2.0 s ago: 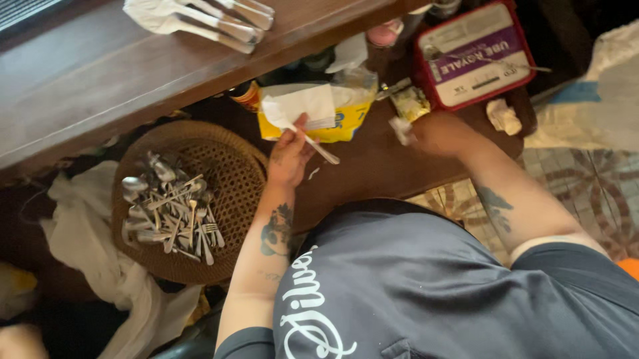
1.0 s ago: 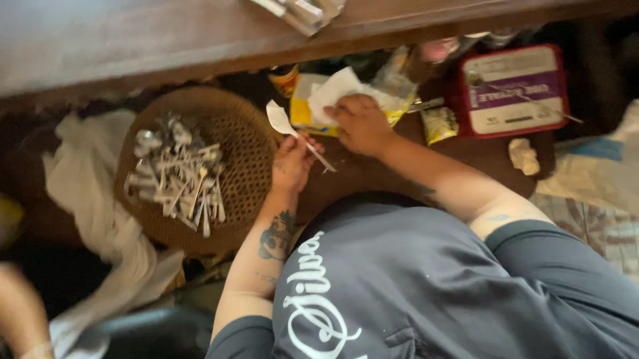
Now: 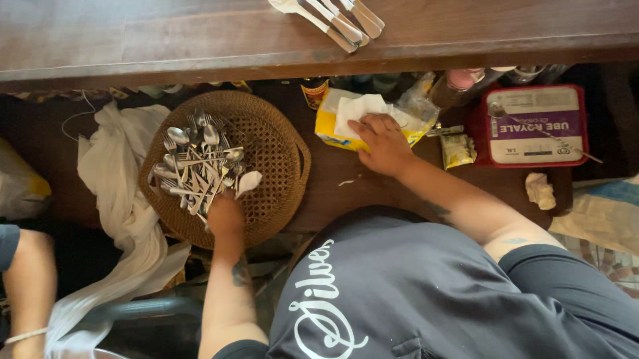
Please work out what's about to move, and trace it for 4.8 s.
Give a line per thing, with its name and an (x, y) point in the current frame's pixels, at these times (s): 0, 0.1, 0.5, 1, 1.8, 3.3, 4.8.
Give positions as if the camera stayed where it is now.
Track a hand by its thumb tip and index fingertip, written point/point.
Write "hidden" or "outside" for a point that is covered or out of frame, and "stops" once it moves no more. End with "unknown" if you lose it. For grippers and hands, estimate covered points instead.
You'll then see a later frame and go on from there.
napkin-wrapped cutlery set: (242, 187) (239, 187) (245, 198) (246, 198) (246, 197) (244, 201) (295, 143)
yellow napkin pack: (365, 125) (366, 123) (368, 124) (368, 123) (376, 120) (384, 132) (389, 129)
white paper napkin: (359, 112) (361, 111) (362, 112) (360, 98) (357, 101) (364, 92) (372, 92)
left hand: (234, 200)/(232, 197) (240, 200)/(229, 194) (241, 209)/(229, 194) (241, 208)/(232, 192) (245, 208)/(232, 191) (243, 212)/(229, 195) (301, 152)/(309, 145)
right hand: (360, 152)/(352, 123) (360, 150)/(351, 122) (361, 152)/(350, 123) (365, 131)/(351, 109) (370, 131)/(358, 101) (375, 96)/(368, 82) (334, 170)/(328, 183)

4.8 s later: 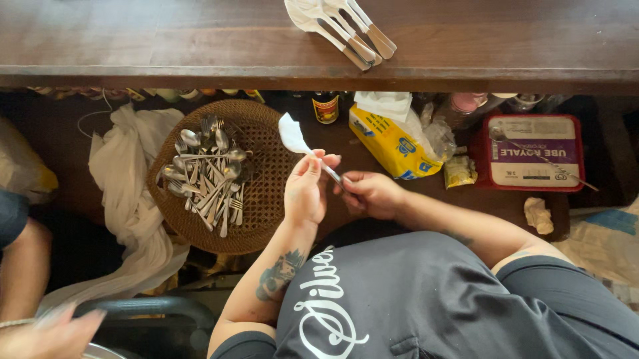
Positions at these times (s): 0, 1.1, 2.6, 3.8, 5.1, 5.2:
napkin-wrapped cutlery set: (308, 151) (310, 142) (257, 181) (277, 173) (337, 45) (337, 45)
left hand: (312, 160)/(320, 154) (336, 172)/(330, 147) (315, 162)/(320, 158) (333, 163)/(340, 157) (289, 194)/(290, 181) (291, 196)/(292, 183)
right hand: (343, 179)/(337, 191) (353, 149)/(363, 147) (339, 176)/(340, 184) (341, 171)/(341, 168) (399, 145)/(387, 117) (390, 141)/(378, 117)

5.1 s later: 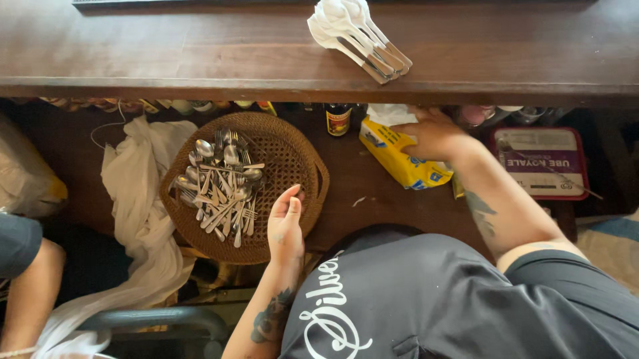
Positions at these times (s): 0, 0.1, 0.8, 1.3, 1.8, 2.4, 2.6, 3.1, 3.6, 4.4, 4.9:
white paper napkin: (391, 114) (387, 112) (366, 184) (367, 189) (365, 195) (342, 191) (282, 178) (347, 196) (346, 195) (319, 203) (320, 174)
crumpled white paper napkin: hidden hidden hidden (397, 128) (397, 128) (397, 128) (397, 128) (397, 128) (397, 128) (397, 124) (378, 168)
left hand: (296, 200)/(297, 188) (298, 202)/(299, 190) (360, 197)/(332, 158) (361, 208)/(346, 173) (337, 191)/(332, 167) (316, 178)/(328, 166) (258, 174)/(259, 160) (321, 184)/(342, 171) (335, 189)/(329, 162) (296, 200)/(283, 174) (303, 174)/(292, 154)
right hand: (404, 155)/(392, 128) (394, 151)/(383, 128) (370, 177)/(377, 148) (360, 188)/(356, 178) (361, 191)/(360, 181) (362, 184)/(358, 174) (375, 176)/(373, 166) (348, 192)/(341, 182) (348, 190)/(347, 181) (400, 129)/(420, 125) (397, 153)/(393, 146)

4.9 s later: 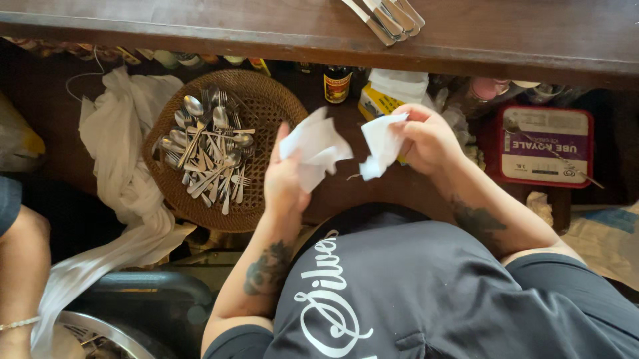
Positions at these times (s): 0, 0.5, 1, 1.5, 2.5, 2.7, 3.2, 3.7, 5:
white paper napkin: (316, 148) (345, 144) (346, 143) (331, 139) (329, 145) (336, 147) (332, 156) (329, 145) (326, 147)
crumpled white paper napkin: (381, 144) (364, 166) (356, 170) (363, 198) (384, 172) (389, 158) (370, 178) (358, 193) (367, 185)
left hand: (297, 147)/(286, 123) (328, 151)/(315, 113) (329, 152)/(325, 114) (306, 142)/(301, 103) (303, 153)/(286, 116) (310, 158)/(294, 123) (309, 154)/(291, 123) (304, 156)/(284, 126) (316, 146)/(310, 117)
right hand: (401, 128)/(397, 119) (370, 162)/(365, 133) (363, 161)/(355, 141) (362, 193)/(350, 186) (402, 155)/(388, 152) (398, 158)/(391, 152) (377, 175)/(372, 170) (361, 193)/(357, 192) (372, 168)/(365, 152)

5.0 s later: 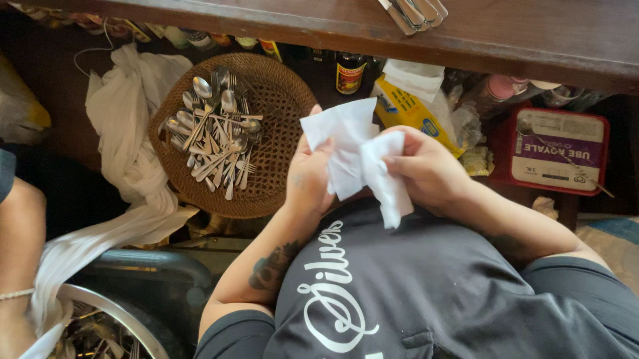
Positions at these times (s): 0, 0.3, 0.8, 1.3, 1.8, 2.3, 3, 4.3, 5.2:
white paper napkin: (339, 140) (352, 141) (354, 140) (349, 147) (306, 170) (330, 189) (231, 284) (151, 331) (281, 265)
crumpled white paper napkin: (385, 177) (372, 162) (370, 161) (363, 149) hidden hidden hidden hidden hidden
metal spoon and fork pair: hidden hidden hidden hidden hidden hidden hidden (278, 131) (400, 172)
left hand: (330, 137)/(325, 108) (347, 161)/(334, 110) (351, 167)/(332, 111) (331, 145)/(308, 111) (283, 164)/(268, 143) (314, 192)/(311, 162) (216, 304)/(206, 280) (114, 354)/(104, 324) (251, 263)/(251, 236)
right hand: (387, 163)/(380, 147) (378, 154)/(374, 137) (375, 155)/(371, 137) (378, 143)/(374, 135) (424, 54)/(432, 41) (370, 111)/(373, 102) (221, 141)/(240, 134) (274, 91)/(282, 91) (400, 115)/(394, 116)

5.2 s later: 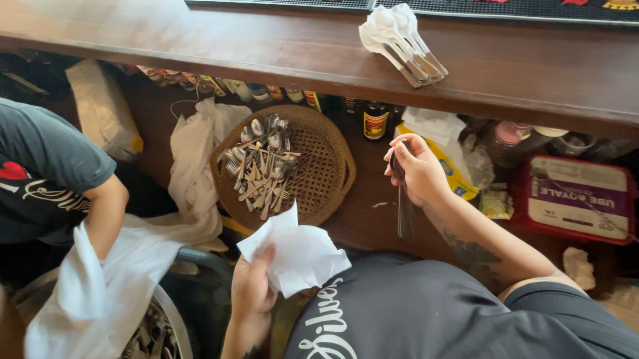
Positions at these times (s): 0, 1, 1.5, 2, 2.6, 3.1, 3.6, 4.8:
white paper napkin: (296, 254) (304, 194) (359, 176) (360, 174) (368, 179) (351, 188) (355, 196) (343, 198)
metal spoon and fork pair: (401, 189) (393, 186) (365, 190) (370, 184) (373, 196) (363, 198) (363, 202) (348, 208)
left hand: (272, 247)/(275, 228) (286, 190)/(285, 178) (337, 161)/(351, 148) (346, 154)/(358, 146) (364, 170)/(367, 128) (352, 173)/(353, 128) (362, 169)/(348, 123) (337, 182)/(339, 173)
right hand: (400, 143)/(396, 145) (392, 189)/(377, 189) (377, 202)/(362, 196) (375, 194)/(360, 187) (378, 163)/(384, 152) (379, 187)/(355, 168) (367, 170)/(364, 159) (335, 177)/(343, 171)

